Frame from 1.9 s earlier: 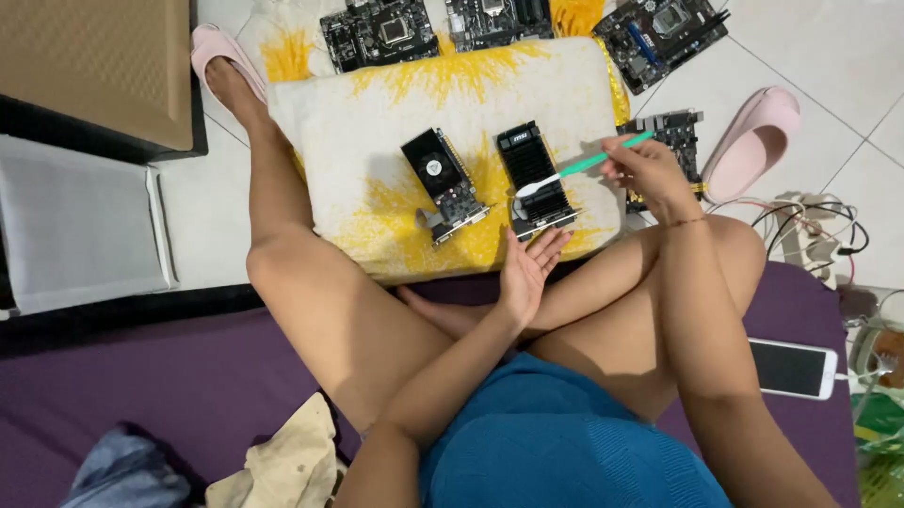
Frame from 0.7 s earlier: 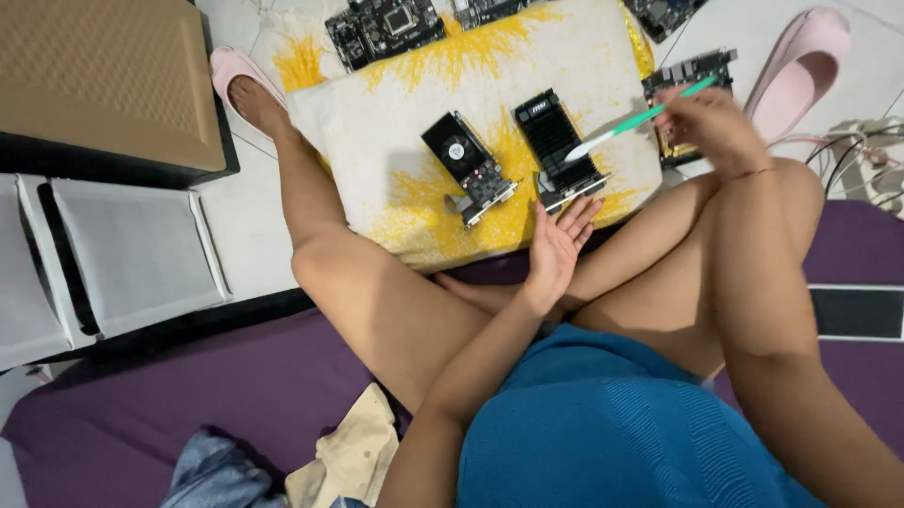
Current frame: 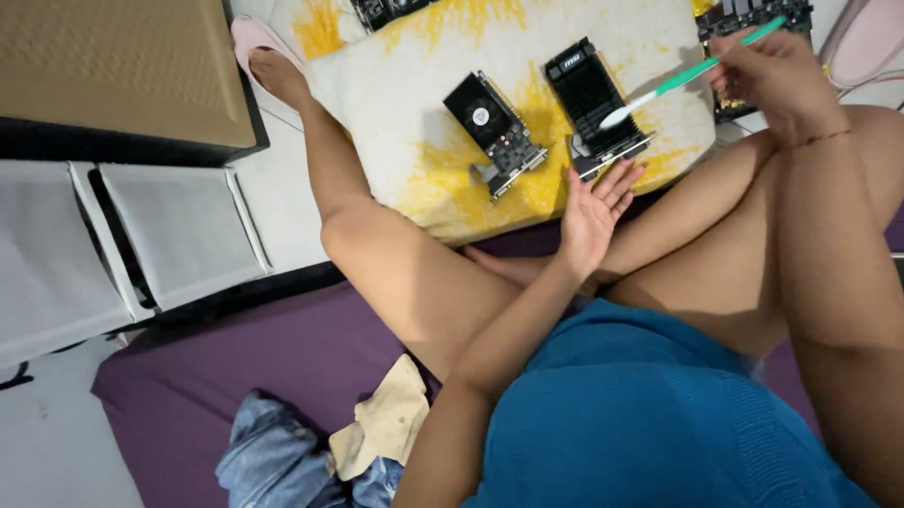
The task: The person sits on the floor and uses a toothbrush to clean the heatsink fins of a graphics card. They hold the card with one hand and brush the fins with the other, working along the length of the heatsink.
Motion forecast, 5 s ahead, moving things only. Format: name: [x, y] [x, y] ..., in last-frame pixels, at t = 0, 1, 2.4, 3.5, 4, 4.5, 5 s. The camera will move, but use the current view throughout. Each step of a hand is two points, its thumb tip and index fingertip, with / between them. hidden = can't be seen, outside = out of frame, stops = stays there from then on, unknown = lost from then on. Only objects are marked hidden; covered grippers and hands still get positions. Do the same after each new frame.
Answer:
green and white toothbrush: [689, 75] [671, 91] [701, 75] [680, 84] [691, 73] [701, 63] [659, 73]
left hand: [570, 171]/[623, 160] [572, 171]/[623, 160] [572, 170]/[622, 160] [570, 171]/[622, 160] [572, 170]/[615, 158] [569, 169]/[607, 165] [568, 171]/[596, 166]
right hand: [713, 41]/[708, 60] [694, 61]/[686, 80] [727, 39]/[724, 56] [703, 53]/[697, 68] [711, 36]/[712, 47] [721, 25]/[719, 31] [679, 38]/[675, 55]

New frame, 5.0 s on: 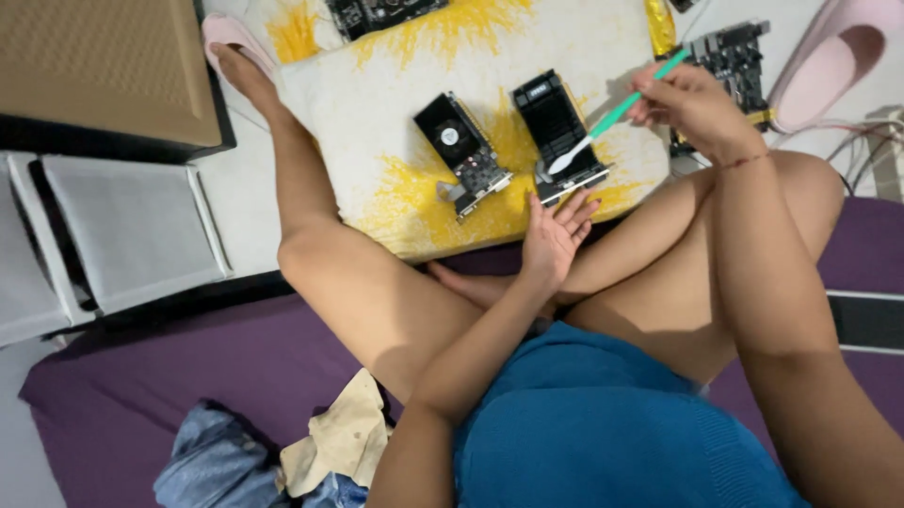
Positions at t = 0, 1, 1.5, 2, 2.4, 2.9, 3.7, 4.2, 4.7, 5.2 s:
green and white toothbrush: [619, 111] [610, 99] [628, 78] [633, 69] [626, 71] [618, 72] [615, 75] [636, 64] [633, 63] [660, 55]
right hand: [638, 81]/[634, 96] [631, 71]/[620, 91] [657, 49]/[642, 58] [662, 43]/[649, 61] [657, 46]/[645, 69] [646, 46]/[633, 65] [643, 52]/[632, 73] [666, 43]/[657, 47] [663, 38]/[653, 58] [692, 35]/[681, 43]

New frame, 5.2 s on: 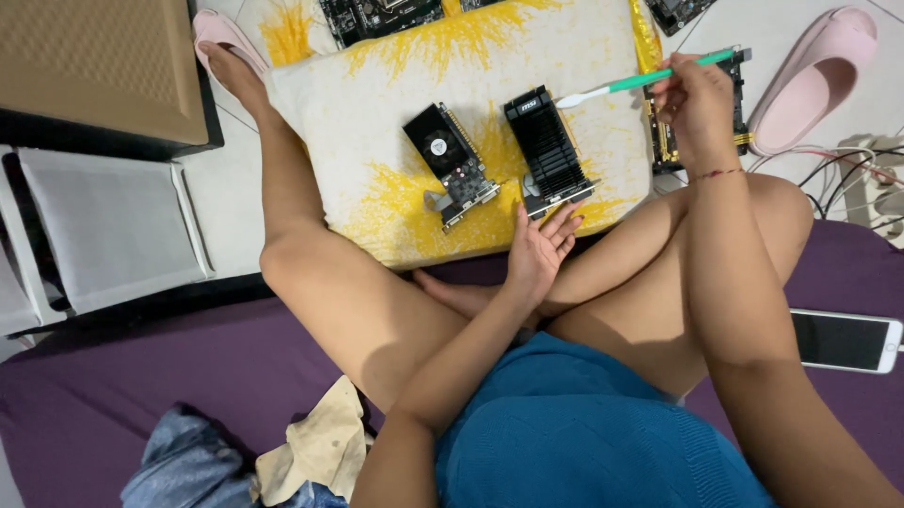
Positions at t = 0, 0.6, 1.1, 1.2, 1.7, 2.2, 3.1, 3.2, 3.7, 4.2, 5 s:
green and white toothbrush: [644, 79] [611, 97] [585, 107] [593, 101] [613, 91] [639, 86] [578, 117] [592, 112] [635, 94] [593, 106] [597, 106]
right hand: [675, 62]/[664, 68] [637, 77]/[618, 93] [611, 85]/[597, 104] [618, 75]/[608, 91] [640, 70]/[621, 80] [666, 65]/[655, 71] [601, 90]/[591, 111] [615, 87]/[606, 104] [660, 68]/[651, 78] [621, 81]/[610, 84] [624, 81]/[609, 93]

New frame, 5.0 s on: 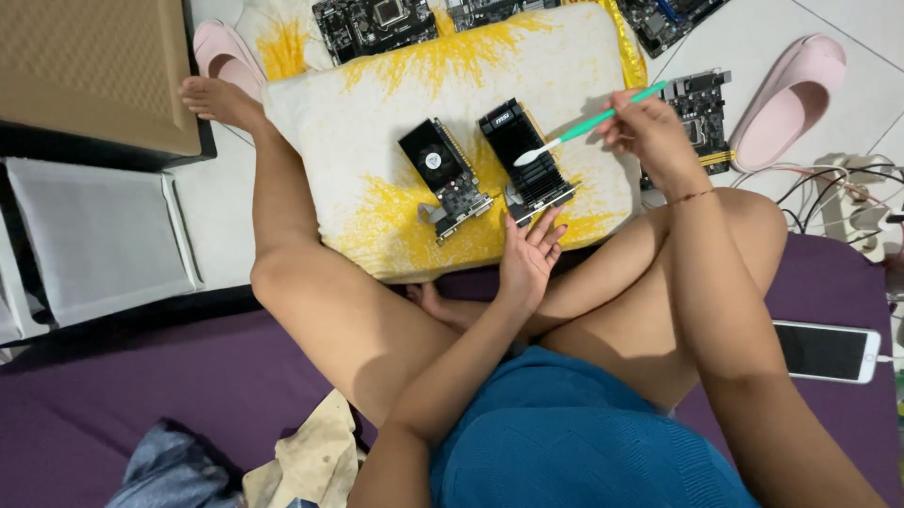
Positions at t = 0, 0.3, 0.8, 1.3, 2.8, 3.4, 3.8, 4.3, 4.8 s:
green and white toothbrush: [589, 124] [593, 120] [597, 117] [597, 115] [623, 109] [611, 115] stops
right hand: [615, 100]/[601, 112] [618, 92]/[605, 111] [622, 89]/[608, 105] [621, 94]/[606, 96] [648, 85]/[636, 90] [636, 86]/[625, 90] [638, 85]/[629, 85] [638, 91]/[626, 93] [643, 91]/[634, 88]

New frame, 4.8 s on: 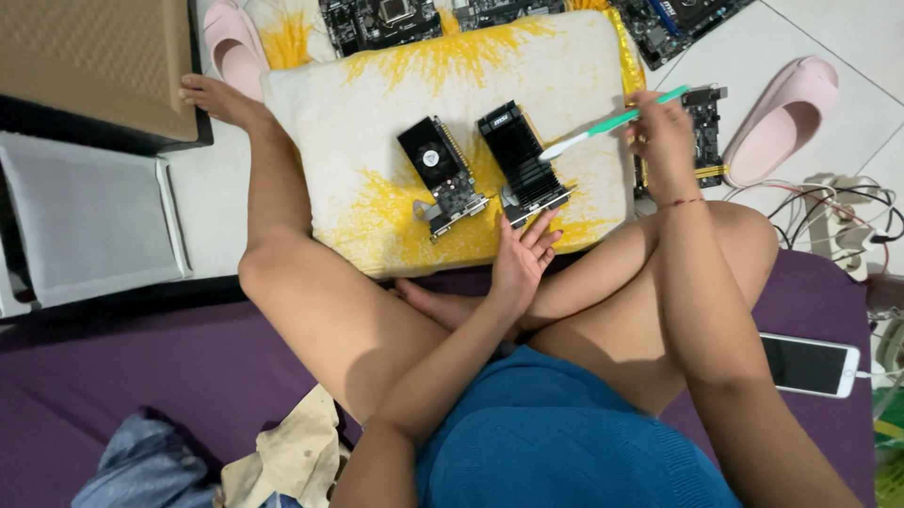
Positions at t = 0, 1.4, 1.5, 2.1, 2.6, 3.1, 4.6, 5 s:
green and white toothbrush: [613, 123] [613, 123] [585, 134] [575, 137] [570, 142] [566, 142] [562, 148] [599, 130]
right hand: [640, 102]/[631, 99] [636, 97]/[628, 96] [608, 110]/[600, 110] [599, 112]/[590, 112] [592, 117]/[585, 118] [588, 113]/[584, 121] [579, 121]/[573, 123] [622, 104]/[617, 106]

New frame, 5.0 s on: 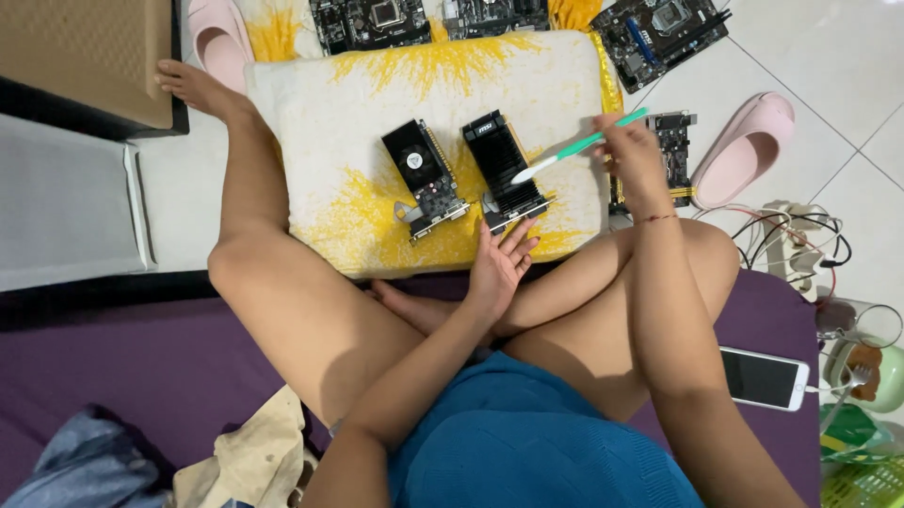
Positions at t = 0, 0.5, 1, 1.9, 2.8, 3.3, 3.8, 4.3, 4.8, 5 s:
green and white toothbrush: [579, 145] [569, 152] [572, 151] [589, 147] [582, 149] [580, 149] [596, 137] [617, 110] [625, 93] [625, 99]
graphics card with black finned heatsink: [503, 171] [503, 169] [504, 169] [505, 168] [503, 167] [503, 168] [500, 167] [517, 157] [543, 147] [547, 147]
left hand: [480, 220]/[513, 218] [479, 220]/[513, 218] [480, 220]/[514, 219] [481, 221]/[514, 221] [481, 221]/[513, 221] [482, 217]/[512, 223] [475, 217]/[483, 203] [521, 214]/[497, 166] [580, 209]/[578, 174] [586, 211]/[584, 175]
right hand: [602, 122]/[596, 124] [587, 128]/[580, 132] [594, 127]/[587, 128] [608, 123]/[605, 122] [599, 123]/[594, 120] [595, 122]/[590, 123] [617, 115]/[611, 113] [659, 102]/[650, 95] [667, 91]/[659, 87] [663, 100]/[656, 97]

